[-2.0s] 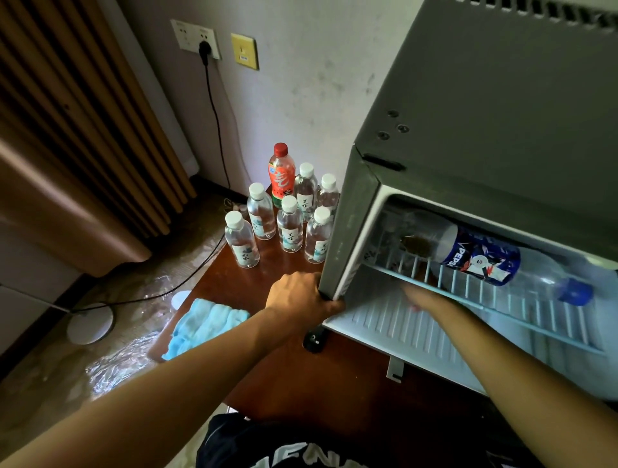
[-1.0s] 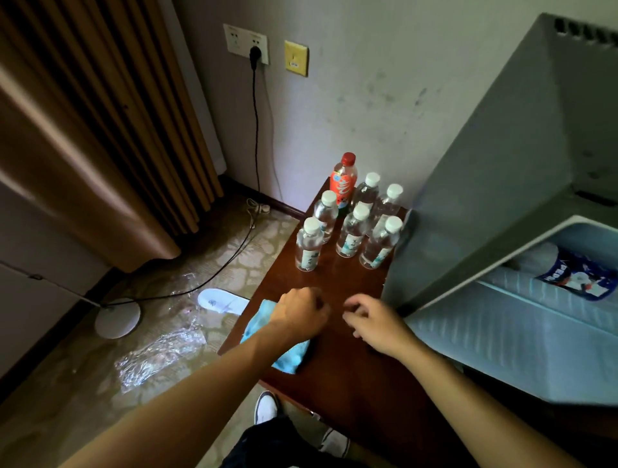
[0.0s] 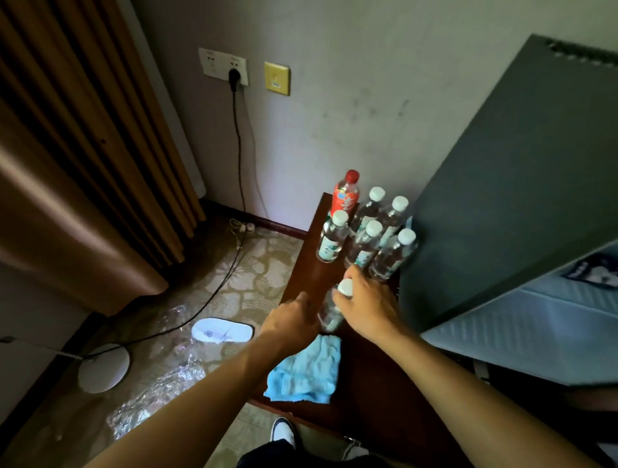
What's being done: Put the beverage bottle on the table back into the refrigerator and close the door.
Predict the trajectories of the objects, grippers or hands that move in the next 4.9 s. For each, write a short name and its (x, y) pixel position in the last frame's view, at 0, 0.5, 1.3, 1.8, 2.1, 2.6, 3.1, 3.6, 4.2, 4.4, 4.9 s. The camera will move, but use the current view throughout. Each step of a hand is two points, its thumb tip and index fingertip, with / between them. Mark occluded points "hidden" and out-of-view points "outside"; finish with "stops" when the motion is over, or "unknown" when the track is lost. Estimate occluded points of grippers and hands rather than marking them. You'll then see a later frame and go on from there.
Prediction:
clear water bottle with white cap: (335, 305) (387, 321) (504, 359) (512, 345) (512, 335) (512, 314) (504, 290) stops
left hand: (321, 319)/(308, 305) (380, 352)/(367, 318) (467, 384)/(467, 344) (488, 323)/(448, 322) (474, 313)/(433, 314) (460, 314)/(429, 310) (463, 312)/(432, 307) (463, 312)/(433, 303) (423, 333)/(415, 339) (389, 335)/(383, 341) (316, 298)/(312, 303)
right hand: (333, 288)/(345, 282) (407, 309)/(421, 307) (511, 377)/(511, 359) (508, 359)/(514, 339) (505, 349)/(513, 330) (501, 327)/(506, 309) (493, 297)/(502, 307) (495, 290)/(507, 302) (469, 344)/(470, 353) (436, 357)/(436, 369) (370, 300)/(371, 308)

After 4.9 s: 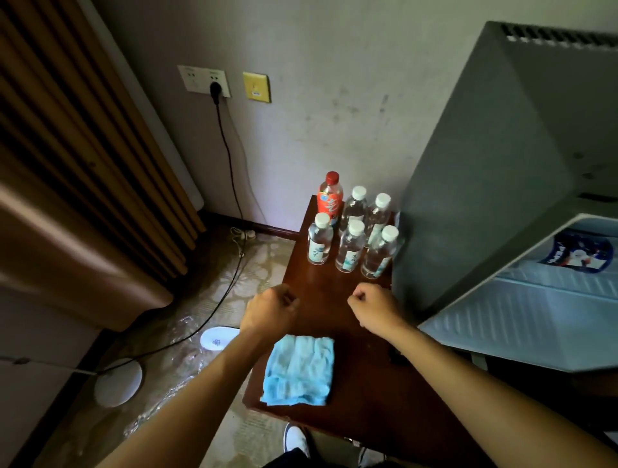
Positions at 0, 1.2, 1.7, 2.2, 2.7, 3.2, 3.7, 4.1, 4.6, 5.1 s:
clear water bottle with white cap: (320, 239) (321, 269) (349, 310) (446, 349) (529, 348) (538, 338) (527, 332) (532, 319) (529, 300) (512, 284)
left hand: (296, 301)/(293, 306) (296, 283)/(296, 282) (347, 340)/(334, 306) (432, 385)/(425, 350) (521, 388)/(501, 345) (459, 316)/(422, 310) (441, 299)/(405, 297) stops
right hand: (351, 298)/(352, 306) (317, 247)/(327, 240) (358, 282)/(367, 289) (479, 334)/(482, 337) (515, 355)/(511, 360) (520, 342)/(526, 341) (508, 349)/(523, 331) (510, 336)/(525, 317) (508, 313)/(530, 301) (497, 292)/(510, 292)

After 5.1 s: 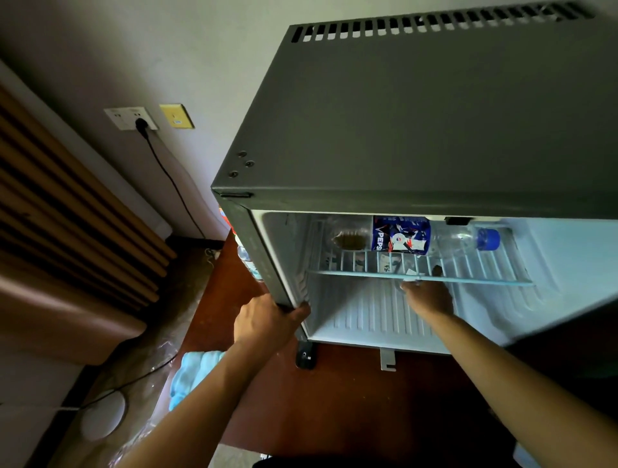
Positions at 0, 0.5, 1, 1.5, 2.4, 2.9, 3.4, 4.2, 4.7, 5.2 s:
clear water bottle with white cap: (249, 261) (249, 261) (249, 261) (249, 261) (249, 261) (245, 261) (218, 289) (307, 352) (402, 358) (438, 342)
left hand: (305, 302)/(284, 301) (307, 302)/(285, 303) (308, 303)/(287, 303) (266, 339)/(256, 349) (197, 293)/(186, 299) (185, 288)/(180, 291) (204, 313)/(201, 294) (287, 394)/(297, 352) (338, 363)/(334, 343) (311, 313)/(295, 313)
right hand: (400, 282)/(418, 280) (410, 271)/(417, 276) (410, 290)/(417, 274) (340, 344)/(336, 346) (231, 264)/(236, 243) (232, 251)/(234, 245) (194, 258)/(211, 267) (277, 356)/(314, 345) (367, 357)/(384, 354) (405, 350)/(435, 339)

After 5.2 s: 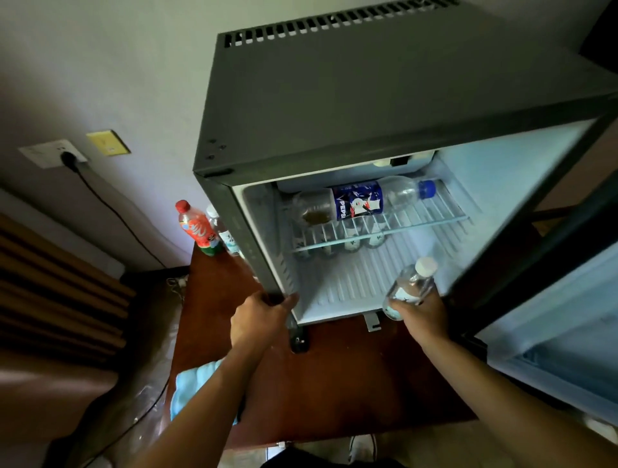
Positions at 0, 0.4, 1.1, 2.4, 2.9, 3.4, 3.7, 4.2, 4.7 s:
clear water bottle with white cap: (408, 289) (410, 280) (415, 253) (400, 228) stops
left hand: (296, 291)/(281, 298) (291, 283)/(271, 299) (291, 285)/(271, 290) (290, 286)/(276, 288) (290, 285)/(275, 288) (292, 293)/(283, 301) (265, 316)/(251, 326) (216, 309)/(204, 318) (193, 287)/(182, 295)
right hand: (384, 304)/(406, 287) (391, 297)/(408, 280) (399, 270)/(419, 261) (398, 232)/(408, 222) (389, 232)/(395, 227) (370, 288)/(361, 285) (326, 310)/(320, 311) (234, 312)/(226, 313) (227, 255)/(227, 246)

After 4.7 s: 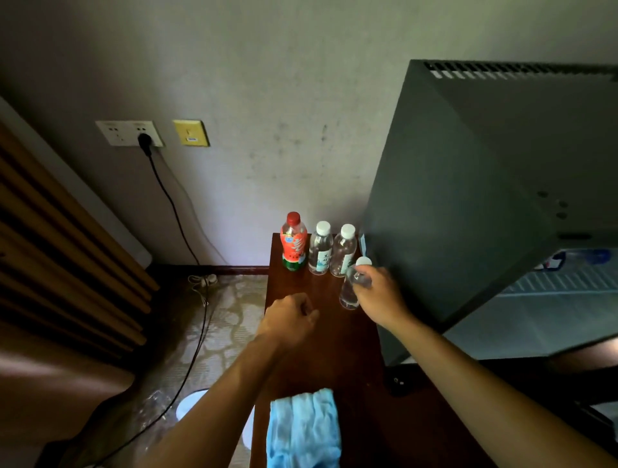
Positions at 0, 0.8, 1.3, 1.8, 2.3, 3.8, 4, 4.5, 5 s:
clear water bottle with white cap: (354, 284) (356, 310) (334, 319) (368, 332) (403, 344) (412, 319) (409, 309) (406, 296) (409, 298)
left hand: (316, 310)/(308, 318) (313, 321)/(305, 322) (331, 358)/(304, 307) (375, 363)/(353, 330) (414, 372)/(395, 340) (432, 333)/(411, 331) (432, 333)/(409, 327) stops
right hand: (356, 282)/(351, 271) (348, 289)/(363, 280) (341, 298)/(356, 306) (372, 323)/(388, 319) (415, 378)/(432, 342) (426, 343)/(435, 317) (422, 335)/(430, 308) (415, 307)/(427, 312) (427, 321)/(425, 294)

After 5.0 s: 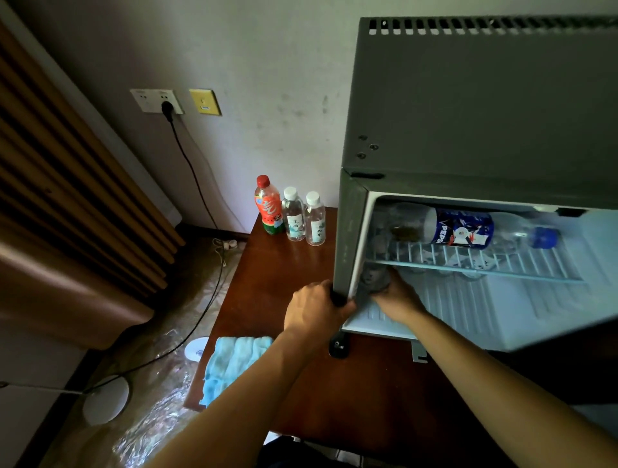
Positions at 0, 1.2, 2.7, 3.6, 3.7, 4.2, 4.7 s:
clear water bottle with white cap: (315, 218) (315, 218) (291, 238) (282, 278) (291, 288) (366, 319) (414, 321)
left hand: (353, 298)/(338, 290) (252, 255)/(245, 264) (257, 259)/(252, 259) (271, 313)/(266, 282) (279, 324)/(276, 292) (345, 359)/(339, 312) (355, 309)/(325, 309)
right hand: (369, 293)/(378, 269) (273, 250)/(267, 246) (290, 219)/(298, 214) (243, 285)/(273, 265) (255, 301)/(283, 276) (338, 330)/(367, 306) (399, 334)/(424, 316)

